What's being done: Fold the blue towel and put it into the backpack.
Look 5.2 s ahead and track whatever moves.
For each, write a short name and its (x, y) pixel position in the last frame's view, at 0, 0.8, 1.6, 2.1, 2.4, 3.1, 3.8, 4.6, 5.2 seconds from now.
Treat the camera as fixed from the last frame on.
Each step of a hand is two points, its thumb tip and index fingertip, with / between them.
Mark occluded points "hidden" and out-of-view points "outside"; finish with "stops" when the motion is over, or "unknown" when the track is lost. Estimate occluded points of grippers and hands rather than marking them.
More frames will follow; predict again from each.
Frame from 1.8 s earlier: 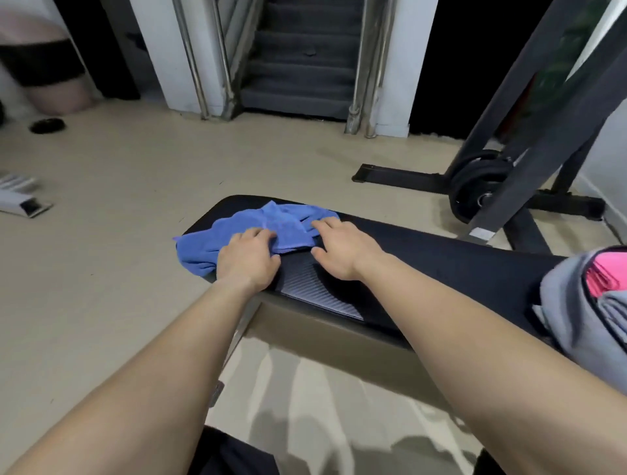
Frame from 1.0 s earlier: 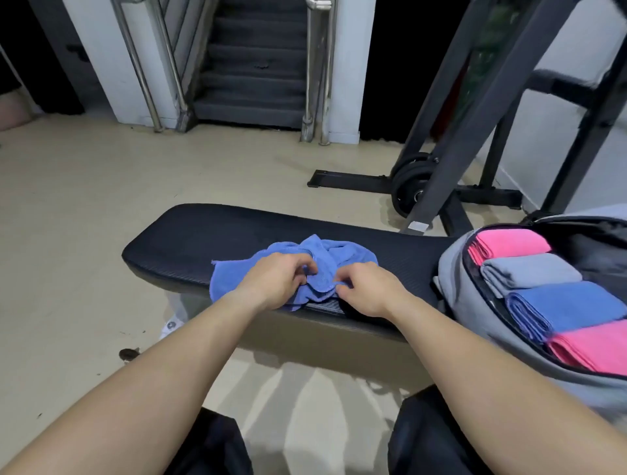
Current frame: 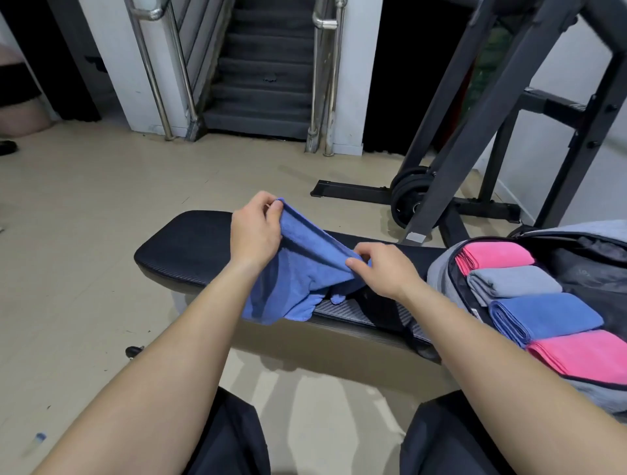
blue towel: (299, 264) (296, 260) (325, 271) (326, 266) (330, 271) (324, 283) (328, 293) (329, 293) (336, 276)
left hand: (276, 199)/(280, 212) (273, 192)/(256, 210) (328, 215)/(326, 220) (295, 208)/(297, 219) (295, 214)/(295, 225) (316, 239)/(316, 242) (333, 255)/(338, 260) (344, 261)/(340, 260) (332, 247)/(329, 248)
right hand: (350, 259)/(364, 271) (334, 239)/(339, 236) (325, 202)/(330, 209) (377, 240)/(389, 242) (397, 254)/(404, 254) (352, 258)/(355, 269) (345, 267)/(346, 256) (339, 269)/(348, 255) (360, 202)/(358, 206)

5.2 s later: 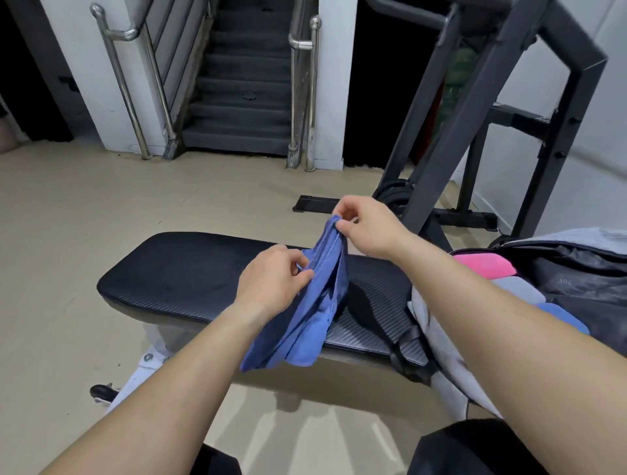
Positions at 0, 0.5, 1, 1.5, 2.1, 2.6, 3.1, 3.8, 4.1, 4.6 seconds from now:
blue towel: (315, 299) (343, 266) (341, 259) (349, 264) (334, 221) (317, 249) (326, 227) (314, 278) (312, 264) (312, 288)
left hand: (311, 267)/(307, 269) (287, 258)/(268, 264) (314, 333)/(296, 309) (261, 292)/(268, 293) (220, 142)/(231, 147) (205, 118)/(210, 124) (191, 135)/(195, 140) (236, 199)/(238, 202) (239, 199)/(244, 200) (245, 266)/(241, 273)
right hand: (338, 220)/(335, 223) (341, 168)/(334, 173) (351, 166)/(344, 171) (404, 183)/(399, 188) (460, 151)/(447, 156) (459, 163)/(447, 166) (438, 176)/(427, 183) (393, 205)/(388, 209) (386, 202)/(381, 204) (369, 279)/(378, 272)

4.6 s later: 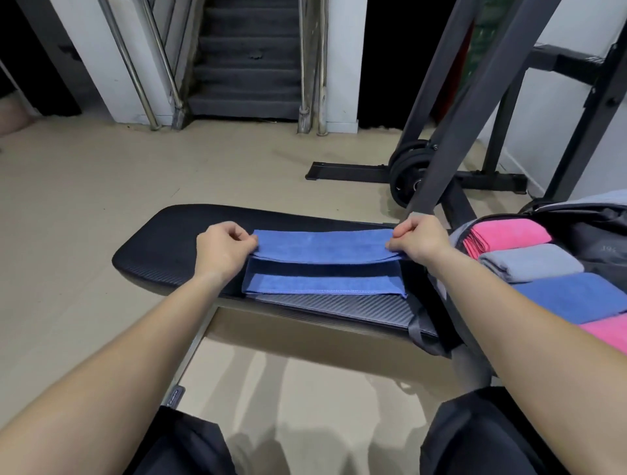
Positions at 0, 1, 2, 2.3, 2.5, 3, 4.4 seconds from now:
blue towel: (325, 260) (324, 263) (318, 265) (318, 265) (315, 266) (309, 261) (338, 263)
left hand: (254, 238)/(250, 246) (280, 254)/(279, 250) (264, 259)/(259, 240) (264, 262)/(263, 248) (256, 265)/(261, 251) (257, 234)/(262, 228) (330, 228)/(336, 224)
right hand: (386, 249)/(396, 242) (366, 248)/(363, 246) (353, 256)/(367, 235) (332, 271)/(333, 243) (336, 273)/(334, 245) (318, 275)/(316, 247) (375, 234)/(370, 222)

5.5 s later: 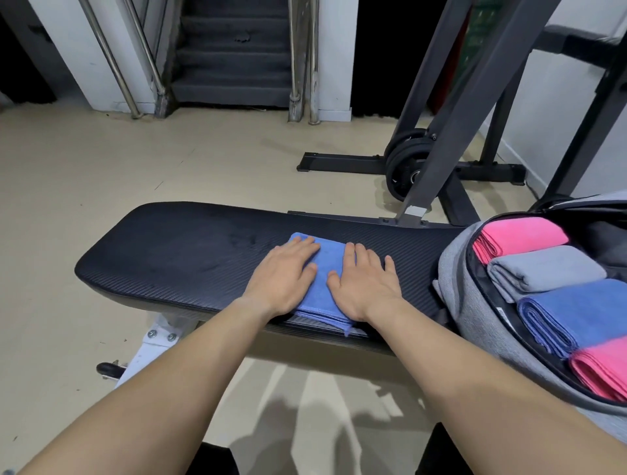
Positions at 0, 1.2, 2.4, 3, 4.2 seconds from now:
blue towel: (323, 282) (338, 302) (333, 281) (336, 294) (334, 304)
left hand: (312, 262)/(316, 239) (307, 274)/(301, 265) (299, 264)/(292, 255) (304, 306)/(294, 293) (322, 263)/(319, 256)
right hand: (333, 270)/(352, 243) (350, 279)/(349, 231) (364, 266)/(367, 256) (363, 264)/(380, 288) (337, 265)/(340, 249)

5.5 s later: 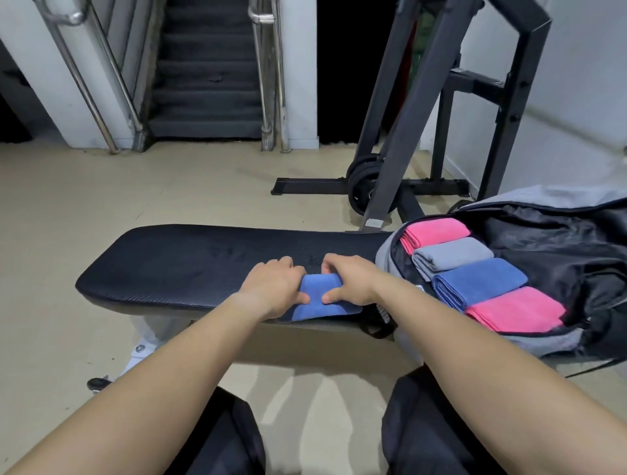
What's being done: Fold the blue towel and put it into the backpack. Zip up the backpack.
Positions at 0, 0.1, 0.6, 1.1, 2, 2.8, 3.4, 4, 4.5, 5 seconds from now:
blue towel: (319, 297) (334, 298) (438, 258) (466, 253) (439, 279) (438, 278) (434, 275) (435, 285) (451, 289) (470, 292)
gray and black backpack: (509, 274) (509, 274) (509, 274) (509, 274) (509, 274) (509, 274) (498, 290) (501, 288) (486, 297) (471, 299)
left hand: (308, 294)/(300, 279) (328, 296)/(318, 281) (418, 250)/(401, 249) (434, 253)/(426, 257) (406, 261)/(415, 257) (419, 281)/(414, 262) (400, 256)/(397, 252) (406, 244)/(412, 242) (438, 266)/(428, 258) (592, 207)/(586, 191)
right hand: (321, 301)/(329, 279) (338, 297)/(339, 274) (431, 253)/(442, 228) (448, 250)/(446, 246) (426, 274)/(432, 257) (422, 277)/(437, 244) (419, 279)/(420, 250) (416, 271)/(411, 251) (440, 275)/(444, 251) outside

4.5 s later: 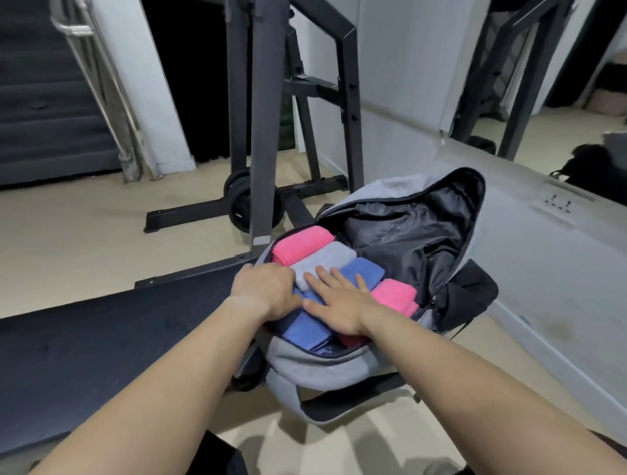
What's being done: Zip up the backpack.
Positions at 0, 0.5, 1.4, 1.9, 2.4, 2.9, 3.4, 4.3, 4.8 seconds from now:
blue towel: (302, 325) (320, 323) (320, 323) hidden hidden hidden hidden hidden hidden
gray and black backpack: (377, 284) (397, 270) (360, 295) (359, 317) (364, 296) (373, 297) (375, 303) (374, 304) (376, 329)
left hand: (300, 291)/(293, 282) (416, 196)/(409, 182) (308, 161)/(321, 163) (248, 306)/(267, 298) (446, 349)/(439, 326) (428, 345)/(423, 329) (439, 342)/(444, 324) (412, 351)/(414, 351) (330, 361)/(334, 366)
right hand: (305, 299)/(307, 269) (463, 214)/(485, 178) (386, 208)/(394, 221) (316, 352)/(322, 346) (453, 342)/(452, 328) (439, 345)/(451, 337) (452, 344)/(458, 357) (443, 331)/(437, 321) (382, 356)/(381, 338)

